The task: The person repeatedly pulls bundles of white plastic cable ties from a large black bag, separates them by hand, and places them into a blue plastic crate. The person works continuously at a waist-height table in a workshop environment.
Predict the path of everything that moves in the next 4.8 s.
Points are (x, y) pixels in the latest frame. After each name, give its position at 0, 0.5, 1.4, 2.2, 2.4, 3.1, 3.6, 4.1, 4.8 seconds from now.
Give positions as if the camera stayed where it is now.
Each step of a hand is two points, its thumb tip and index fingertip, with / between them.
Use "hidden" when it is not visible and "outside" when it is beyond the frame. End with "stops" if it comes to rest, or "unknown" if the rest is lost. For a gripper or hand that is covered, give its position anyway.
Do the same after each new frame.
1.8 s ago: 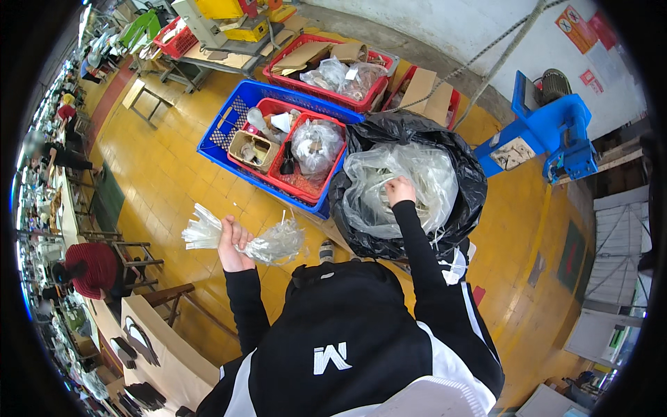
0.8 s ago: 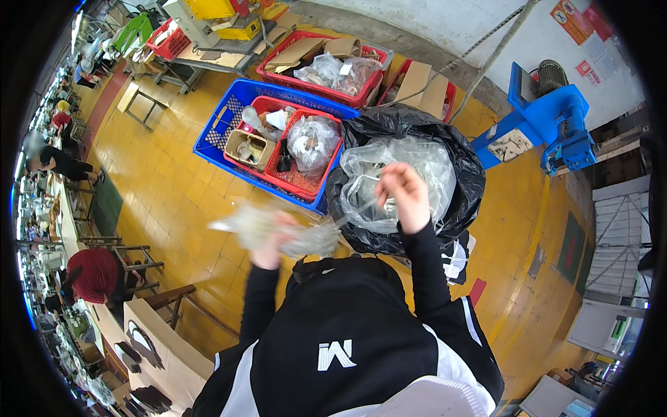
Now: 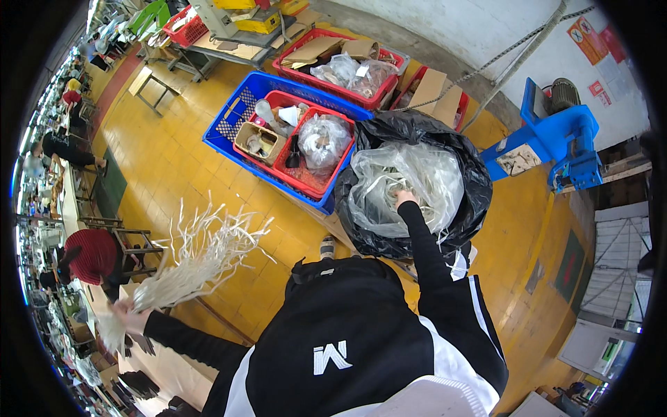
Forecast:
bundle of white plastic ties: (179, 276) (233, 234) (273, 203) (315, 217) (311, 216) (184, 258) (230, 218) (294, 202) (175, 263)
white plastic tie: hidden (379, 175) (320, 218) (346, 214) (349, 205) (297, 239) hidden hidden hidden
white plastic tie: hidden hidden hidden hidden hidden hidden (393, 187) (330, 214) hidden
left hand: (110, 309)/(110, 301) (217, 217)/(228, 214) (256, 175)/(268, 162) (339, 221)/(348, 217) (332, 220)/(336, 226) (91, 321)/(97, 313) (229, 205)/(235, 198) (310, 201)/(321, 204) (94, 338)/(97, 326)
right hand: (395, 199)/(391, 192) (384, 184)/(383, 179) (377, 257)/(367, 252) (357, 214)/(352, 201) (345, 220)/(348, 184) (387, 220)/(382, 212) (390, 193)/(390, 191) (335, 223)/(333, 217) (396, 196)/(395, 192)

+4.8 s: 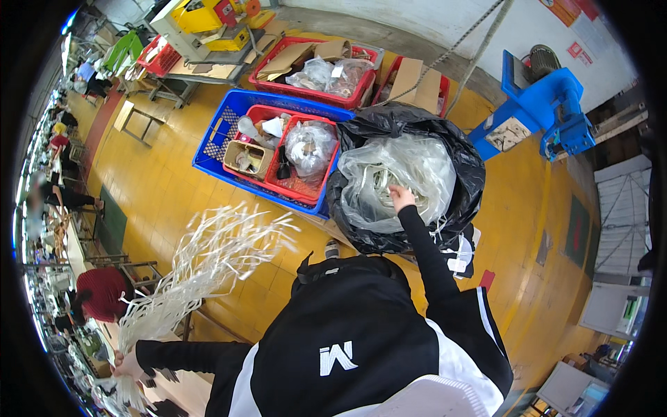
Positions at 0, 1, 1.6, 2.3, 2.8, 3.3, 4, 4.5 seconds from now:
bundle of white plastic ties: (182, 287) (317, 221) (267, 210) (171, 280) (250, 240) (262, 223) (214, 232) (139, 292)
white plastic tie: hidden (397, 170) (337, 226) (275, 291) (311, 223) (307, 232) (316, 241) hidden
left hand: (113, 367)/(114, 355) (338, 213)/(355, 212) (240, 183)/(253, 179) (101, 322)/(97, 312) (257, 229)/(270, 220) (235, 200)/(252, 188) (167, 225)/(164, 214) (84, 392)/(86, 386)
right hand: (391, 193)/(390, 189) (407, 190)/(397, 190) (377, 243)/(375, 245) (413, 220)/(414, 217) (354, 202)/(349, 199) (358, 246)/(354, 243) (424, 247)/(423, 250) (418, 211)/(416, 199)

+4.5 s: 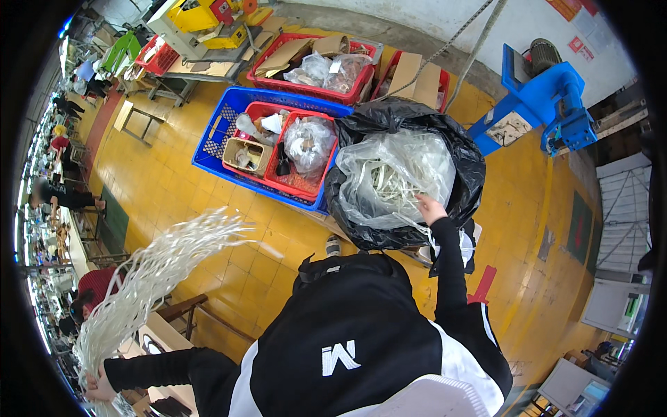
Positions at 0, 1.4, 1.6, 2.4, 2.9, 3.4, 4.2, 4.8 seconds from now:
bundle of white plastic ties: (141, 287) (188, 238) (171, 270) (312, 213) (286, 204) (301, 223) (305, 220) (249, 239)
white plastic tie: hidden hidden hidden (363, 219) (311, 230) (324, 209) (330, 207) hidden
left hand: (85, 386)/(86, 380) (129, 271)/(119, 269) (106, 326)/(101, 327) (334, 208)/(349, 210) (290, 194)/(310, 197) (313, 221)/(319, 237) (313, 214)/(335, 210) (232, 228)/(241, 232)
right hand: (419, 208)/(417, 196) (410, 187)/(409, 187) (404, 192)/(405, 183) (387, 189)/(379, 205) (326, 250)/(339, 267) (337, 206)/(324, 213) (334, 222)/(332, 214) (398, 193)/(400, 188)

